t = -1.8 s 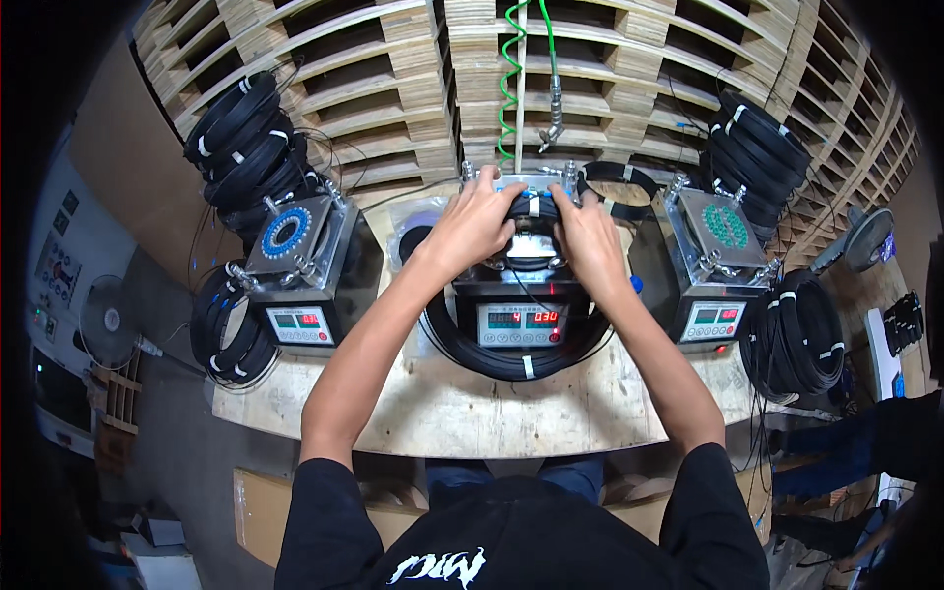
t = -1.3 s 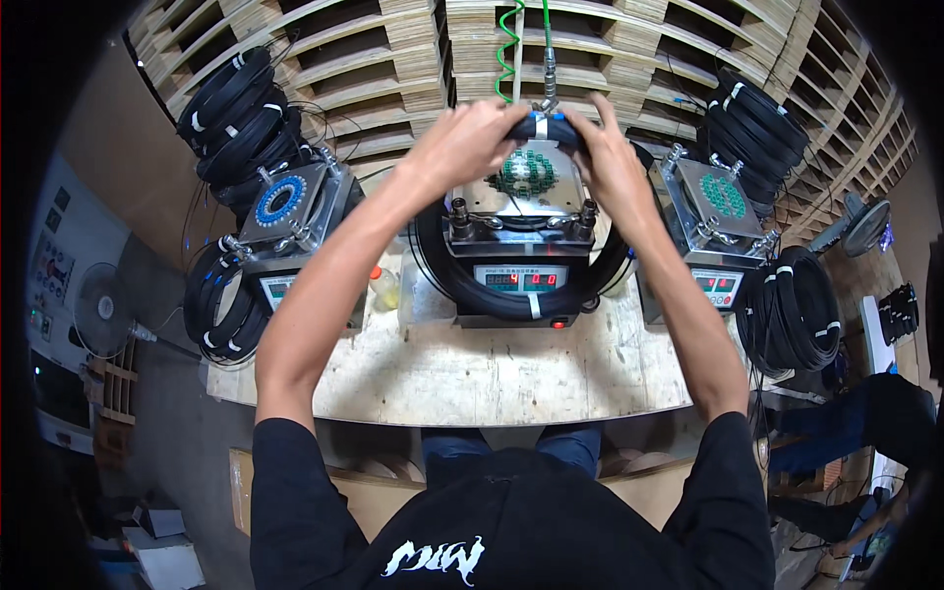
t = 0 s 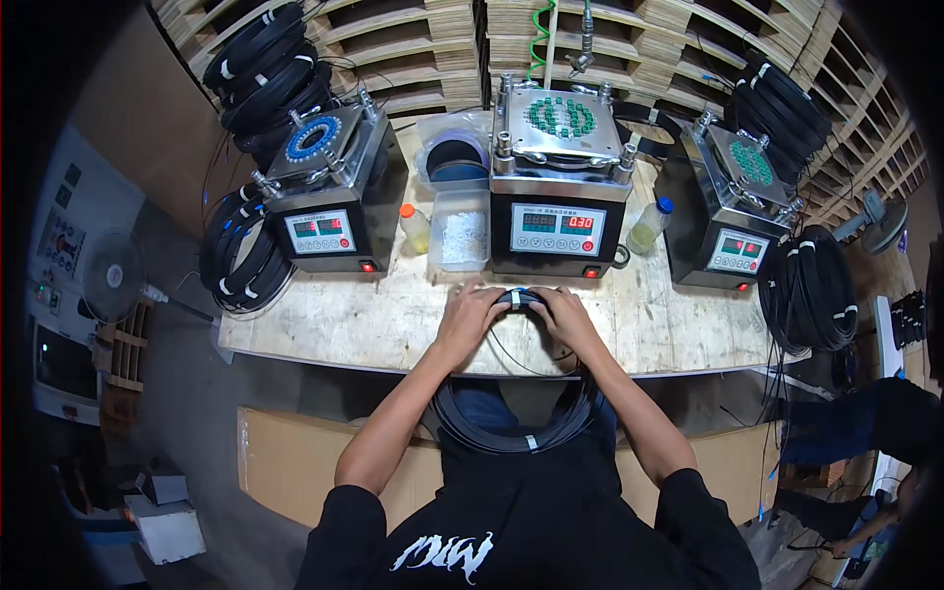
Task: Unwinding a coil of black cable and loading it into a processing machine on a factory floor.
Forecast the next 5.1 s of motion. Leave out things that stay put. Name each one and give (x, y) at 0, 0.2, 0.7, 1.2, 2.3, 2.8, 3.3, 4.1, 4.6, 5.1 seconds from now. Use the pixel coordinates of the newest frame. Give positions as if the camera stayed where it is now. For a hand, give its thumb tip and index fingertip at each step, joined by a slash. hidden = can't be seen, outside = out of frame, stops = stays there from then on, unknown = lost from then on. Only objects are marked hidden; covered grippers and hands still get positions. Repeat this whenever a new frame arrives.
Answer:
metal fixture plate with green connectors: (562, 119) (562, 119) (562, 119) (562, 119) (561, 70) (523, 76) (505, 72) (494, 79) (500, 73) (504, 71)
metal spray gun on green hose: (584, 53) (584, 53) (584, 53) (584, 53) (584, 53) (584, 53) (584, 53) (579, 62) (654, 71) (649, 94)
left hand: (508, 305)/(506, 290) (508, 297)/(507, 286) (507, 293)/(504, 280) (505, 285)/(500, 276) (511, 110)/(513, 91) (495, 122)/(488, 127) (496, 123)/(490, 136) (484, 124)/(479, 143) (492, 114)/(482, 117) (490, 113)/(483, 115)
right hand: (533, 306)/(532, 289) (531, 296)/(533, 283) (532, 292)/(536, 282) (538, 289)/(540, 278) (602, 42)/(601, 56) (552, 54)/(543, 44) (546, 80)/(525, 35) (571, 64)/(584, 58) (636, 55)/(629, 46) (626, 87)/(625, 73)

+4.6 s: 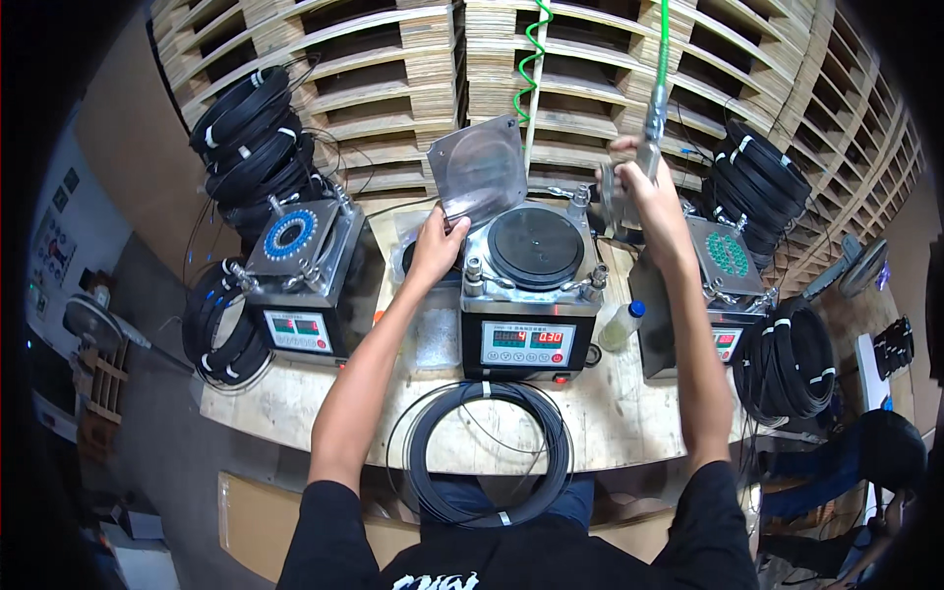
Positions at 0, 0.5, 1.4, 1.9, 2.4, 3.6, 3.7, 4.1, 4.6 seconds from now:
metal spray gun on green hose: (634, 180) (627, 219) (557, 160) (653, 241) (697, 322) (648, 208) (640, 202) (666, 219) (685, 229)
black round polishing pad: (534, 242) (534, 242) (534, 242) (534, 242) (547, 246) (504, 197) (500, 196) (509, 196) (543, 245)
left hand: (468, 217)/(459, 217) (466, 217)/(460, 217) (466, 220)/(461, 216) (458, 214)/(439, 207) (541, 271)/(539, 236) (492, 215)/(486, 195) (491, 212)/(486, 192) (492, 208)/(488, 190) (515, 259)/(537, 239)
right hand: (616, 165)/(610, 151) (603, 212)/(603, 194) (532, 157)/(526, 148) (633, 235)/(624, 226) (672, 309)/(663, 298) (619, 200)/(616, 187) (614, 190)/(607, 175) (627, 198)/(616, 179) (655, 210)/(644, 189)

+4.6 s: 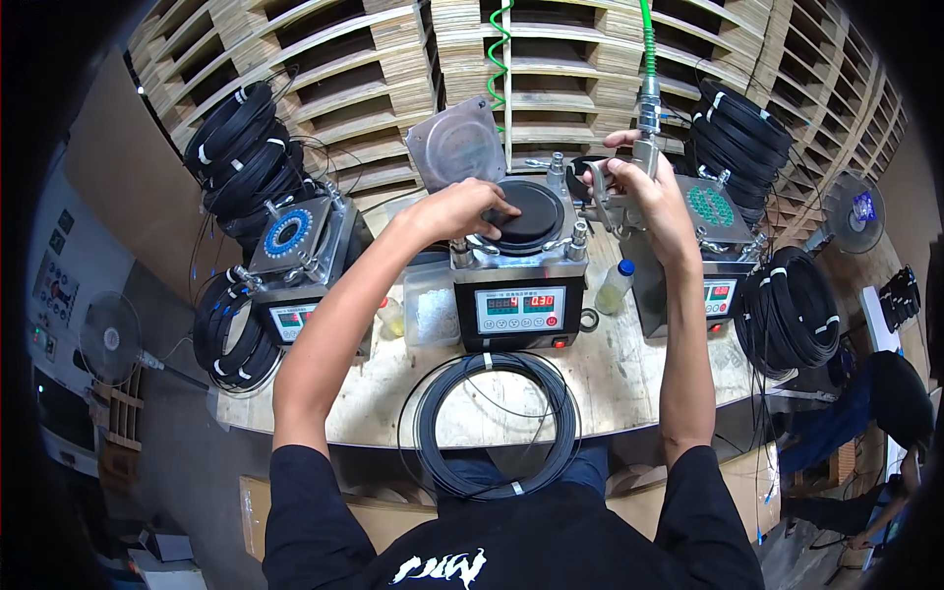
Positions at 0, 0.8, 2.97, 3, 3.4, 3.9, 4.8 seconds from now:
metal spray gun on green hose: (636, 167) (564, 114) (528, 115) stops
small bottle with blue cap: (614, 288) (614, 288) (507, 198) (503, 197) (534, 191) (520, 189) (620, 290)
left hand: (496, 229)/(516, 209) (436, 179)/(413, 175) (450, 200)/(447, 202) (451, 199)/(448, 202) (451, 199)/(446, 203) (450, 202)/(446, 203) (442, 196)/(441, 206)
right hand: (614, 160)/(604, 144) (546, 101)/(554, 109) (537, 168)/(508, 170) (526, 165)/(500, 169) (539, 161)/(528, 167) (547, 168)/(527, 160) (602, 299)/(630, 276)

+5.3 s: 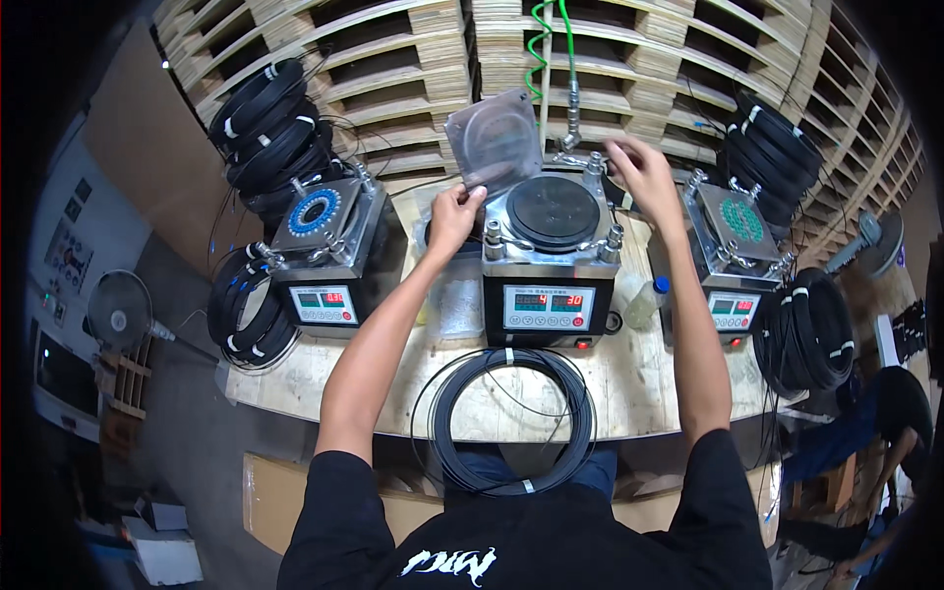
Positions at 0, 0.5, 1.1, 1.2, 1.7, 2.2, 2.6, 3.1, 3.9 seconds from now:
metal fixture plate with green connectors: (496, 143) (505, 152) (558, 187) (554, 190) stops
left hand: (480, 191)/(478, 194) (490, 194)/(481, 199) (512, 205)/(498, 182) (509, 206)/(495, 182) (505, 208)/(496, 186) (506, 208)/(496, 187) (454, 270)/(452, 266) (499, 364)/(479, 346) (479, 380)/(481, 348)
right hand: (604, 148)/(598, 141) (486, 98)/(513, 115) (604, 188)/(601, 171) (602, 192)/(597, 178) (596, 202)/(593, 189) (596, 203)/(592, 190) (638, 261)/(639, 254) (544, 370)/(561, 351) (551, 377)/(558, 354)

